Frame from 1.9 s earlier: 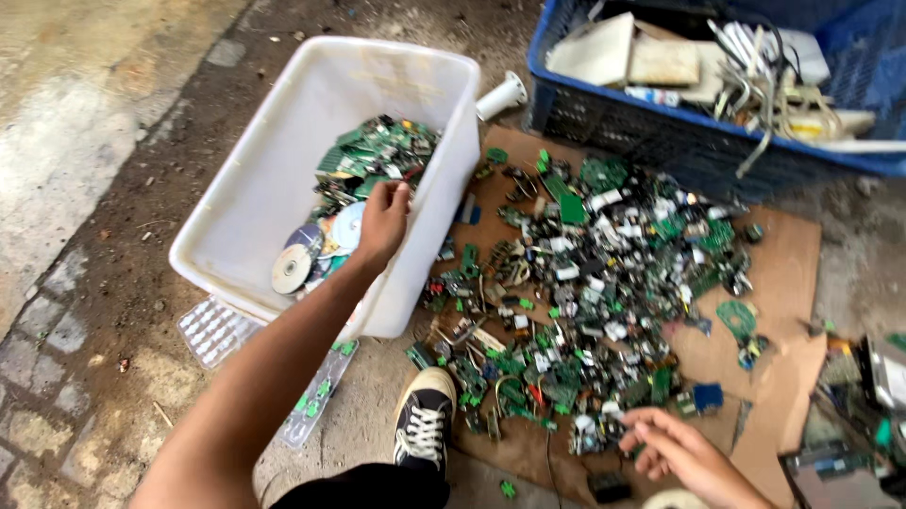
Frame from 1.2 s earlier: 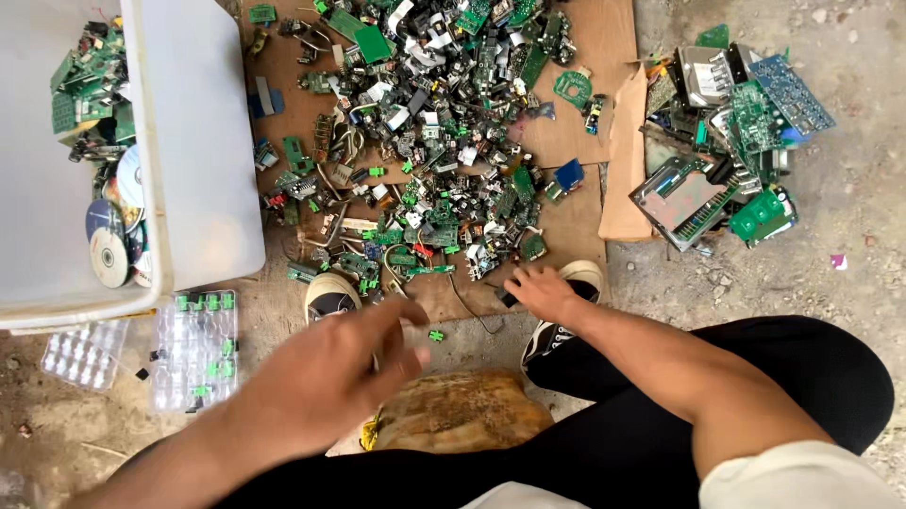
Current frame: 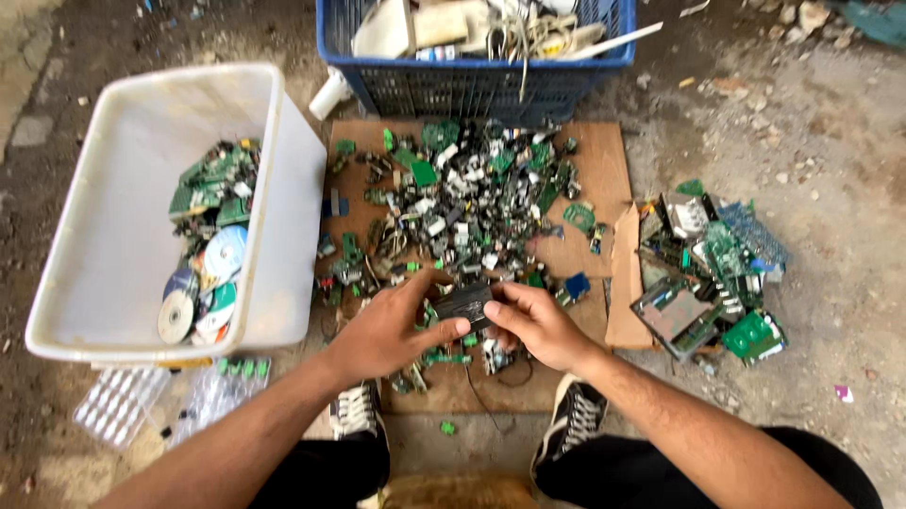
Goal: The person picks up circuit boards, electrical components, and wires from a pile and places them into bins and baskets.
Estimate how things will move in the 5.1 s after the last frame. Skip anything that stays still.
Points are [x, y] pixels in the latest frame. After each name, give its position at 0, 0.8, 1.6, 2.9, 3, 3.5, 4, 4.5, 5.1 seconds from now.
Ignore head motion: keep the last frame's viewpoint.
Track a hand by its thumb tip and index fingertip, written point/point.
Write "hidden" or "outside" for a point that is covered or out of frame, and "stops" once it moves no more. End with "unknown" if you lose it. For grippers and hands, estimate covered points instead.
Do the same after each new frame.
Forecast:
black power adapter: [466, 304] [471, 40] stops
long green circuit board with wires: hidden hidden hidden [491, 304] [488, 307] [490, 301] [487, 302] [453, 294] [223, 166]
left hand: [472, 325]/[454, 284] [439, 286]/[446, 283] [408, 344]/[407, 323] [418, 355]/[414, 329] [423, 357]/[417, 333] [452, 329]/[447, 260] [450, 297]/[437, 316] [407, 359]/[398, 331] [339, 336]/[344, 321]
right hand: [486, 308]/[483, 317] [498, 57]/[500, 53] [495, 364]/[494, 364] [509, 306]/[510, 300] [518, 295]/[521, 294] [525, 313]/[516, 318] [541, 292]/[504, 311] [492, 296]/[493, 307] [258, 173]/[254, 180]

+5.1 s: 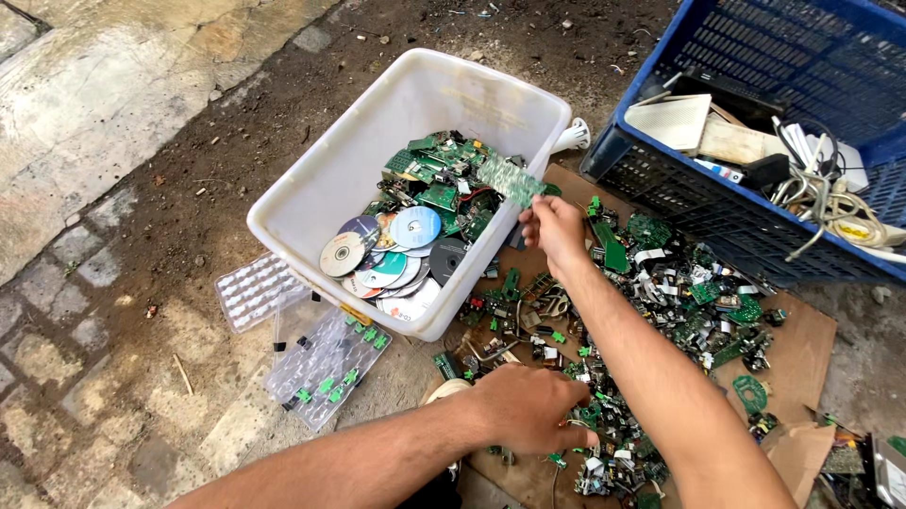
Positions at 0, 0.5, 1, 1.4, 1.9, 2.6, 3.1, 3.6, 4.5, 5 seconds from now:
narrow green circuit board: hidden hidden hidden hidden hidden [679, 498] [642, 426] [508, 180] hidden hidden
left hand: [596, 440]/[576, 409] [580, 466]/[570, 413] [592, 411]/[582, 386] [586, 403]/[583, 376] [591, 409]/[586, 380] [674, 501]/[649, 498] [636, 499]/[581, 429] [571, 372]/[568, 369] [516, 339]/[521, 338] [532, 350]/[536, 343]
right hand: [534, 202]/[527, 206] [573, 360]/[562, 356] [513, 470]/[518, 455] [492, 421]/[492, 415] [533, 425]/[530, 427] [725, 497]/outside [677, 453]/[664, 450] [538, 198]/[525, 201] [484, 337]/[483, 338] [514, 333]/[507, 337]

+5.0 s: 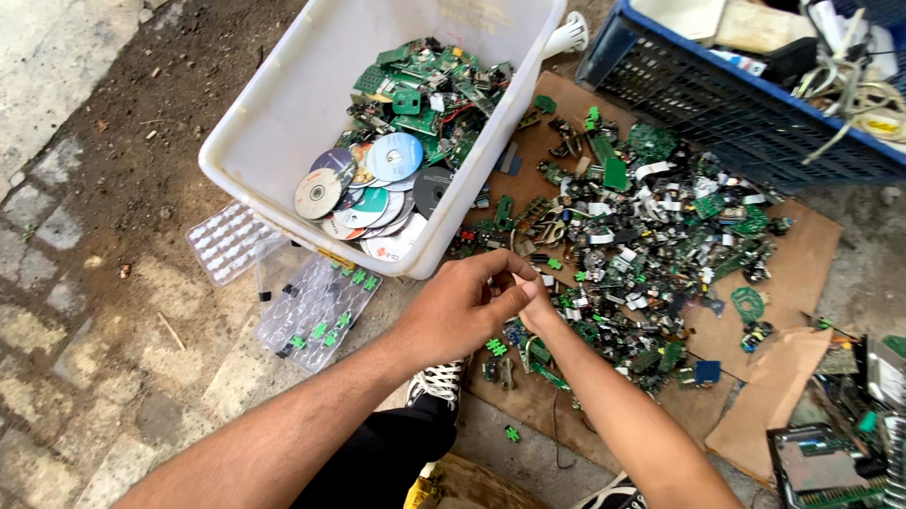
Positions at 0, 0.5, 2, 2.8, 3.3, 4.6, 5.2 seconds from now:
small dark green circuit board: hidden [673, 376] [483, 50] hidden hidden hidden hidden
small green board with yellow part: [670, 356] hidden hidden hidden [672, 353] [634, 321] [483, 75]
left hand: [529, 289]/[533, 280] [629, 381]/[623, 362] [480, 59]/[453, 59] [593, 371]/[587, 369] [583, 364]/[582, 365] [660, 328]/[605, 327] [496, 71]/[475, 108]
right hand: [510, 266]/[502, 271] [672, 405]/[673, 354] [689, 372]/[674, 345] [692, 360]/[690, 349] [659, 365]/[687, 342] [704, 395]/[667, 380] [674, 364]/[642, 361]

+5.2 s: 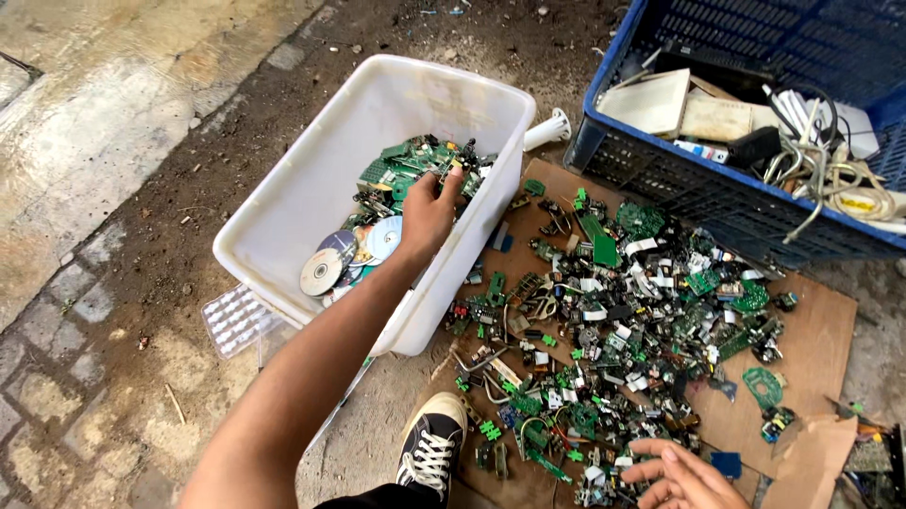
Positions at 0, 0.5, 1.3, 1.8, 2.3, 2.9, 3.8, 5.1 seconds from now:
green rectangular circuit board: hidden hidden hidden [643, 457] outside [681, 500] hidden hidden
left hand: [459, 169]/[442, 200] [529, 292]/[530, 299] [549, 431]/[543, 427] [552, 427]/[549, 421] outside/[668, 492] [651, 504]/[628, 499] [450, 225]/[454, 227] [574, 466]/[567, 449]
right hand: [664, 451]/[633, 446] [649, 461]/[627, 455] [648, 450]/[672, 432] [637, 466]/[644, 450] outside outside [656, 474]/[639, 459] [723, 347]/[749, 358]

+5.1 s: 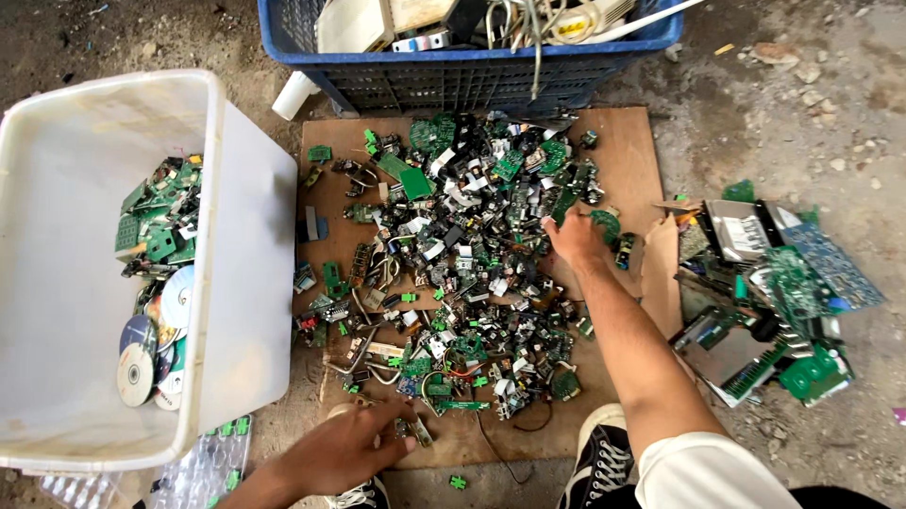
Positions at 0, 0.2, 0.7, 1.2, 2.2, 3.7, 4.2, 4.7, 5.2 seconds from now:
square green circuit board: [563, 205] [556, 205] [549, 242] [480, 456] [85, 212] hidden hidden hidden hidden
green board with digit display: [408, 177] [408, 177] [408, 177] [408, 177] [408, 177] [402, 175] [412, 193] [424, 301] [392, 369]
left hand: [413, 442]/[416, 421] [412, 442]/[413, 427] [414, 442]/[417, 428] [445, 492]/[424, 503] [75, 225]/[120, 243] [369, 431]/[375, 429] [382, 430]/[384, 430] [357, 381]/[370, 361] [371, 420]/[374, 403]
right hand: [543, 218]/[571, 214] [542, 215]/[564, 213] [575, 257]/[566, 242] [530, 444]/[504, 433] [484, 358]/[468, 347] [400, 206]/[404, 175] [403, 208]/[406, 196] [426, 319]/[411, 306] [391, 403]/[389, 395]

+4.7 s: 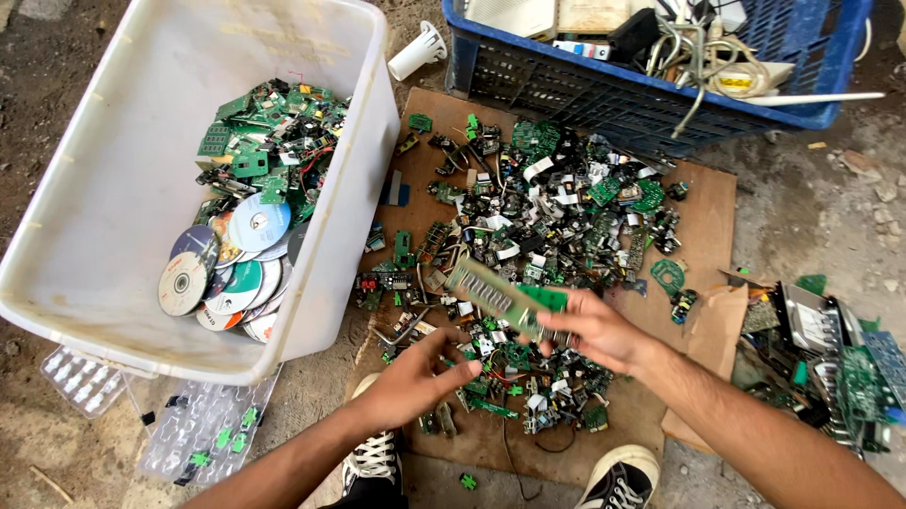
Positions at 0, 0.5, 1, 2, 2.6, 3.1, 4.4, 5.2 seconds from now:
green board with digit display: [507, 300] [479, 359] [442, 317] [308, 139] [308, 139] [308, 139] [308, 139] hidden
small component with white ribbon cable: hidden hidden hidden hidden hidden [526, 272] [496, 368] [280, 131]
left hand: [478, 364]/[471, 346] [519, 410]/[515, 393] [453, 354]/[450, 354] [285, 181]/[300, 184] [481, 445]/[478, 433] [480, 427]/[479, 419] [481, 388]/[486, 344] [256, 143]/[280, 188]
right hand: [539, 322]/[517, 304] [516, 397]/[507, 387] [561, 388]/[542, 371] [567, 369]/[547, 359] [568, 408]/[576, 404] [519, 292]/[540, 265] [519, 349]/[501, 367] [595, 365]/[574, 376]

